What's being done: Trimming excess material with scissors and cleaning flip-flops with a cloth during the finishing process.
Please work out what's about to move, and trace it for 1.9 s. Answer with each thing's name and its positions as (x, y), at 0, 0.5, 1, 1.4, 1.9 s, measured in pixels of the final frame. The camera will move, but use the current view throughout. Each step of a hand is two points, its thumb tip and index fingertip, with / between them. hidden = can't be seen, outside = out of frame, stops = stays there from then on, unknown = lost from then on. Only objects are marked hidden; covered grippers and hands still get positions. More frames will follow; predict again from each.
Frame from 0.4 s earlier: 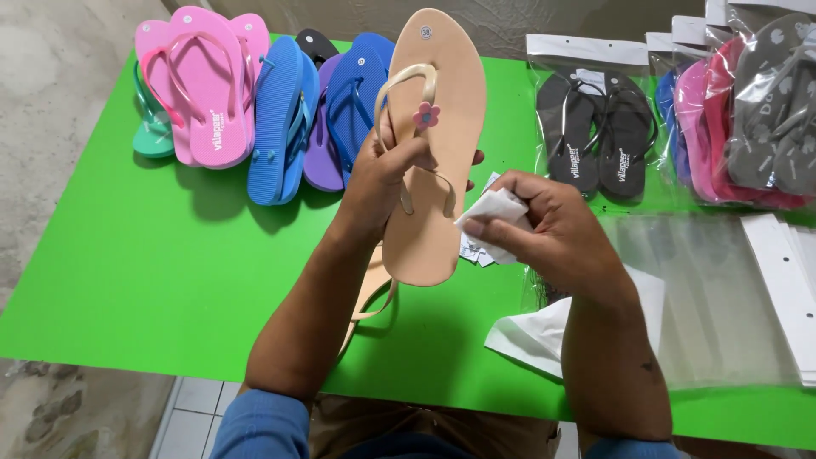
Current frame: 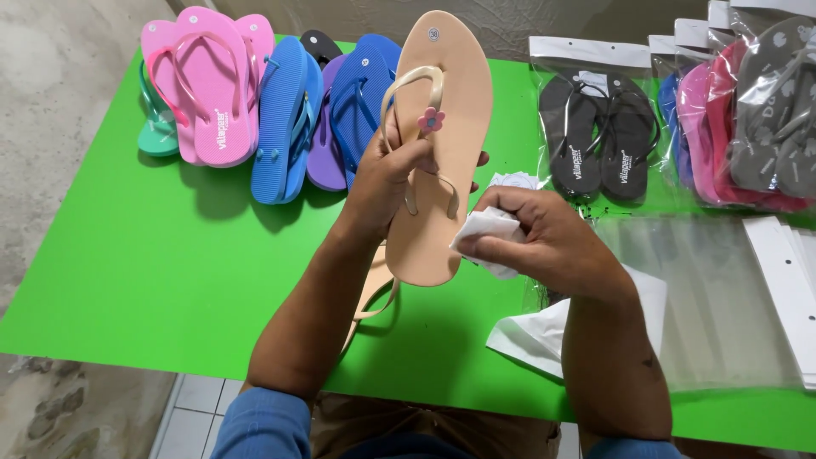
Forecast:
beige flip-flop with pink flower: (435, 148) (441, 148) (443, 140) (396, 126) (421, 128)
small white cleaning cloth: (488, 231) (511, 191) (476, 227) (433, 258) (420, 261)
left hand: (446, 170)/(448, 118) (399, 91)/(476, 111) (405, 108)/(432, 98) (349, 91)/(405, 84) (375, 94)/(421, 89)
right hand: (466, 247)/(473, 235) (492, 197)/(502, 190) (463, 228)/(449, 205) (449, 251)/(423, 228) (435, 266)/(417, 251)

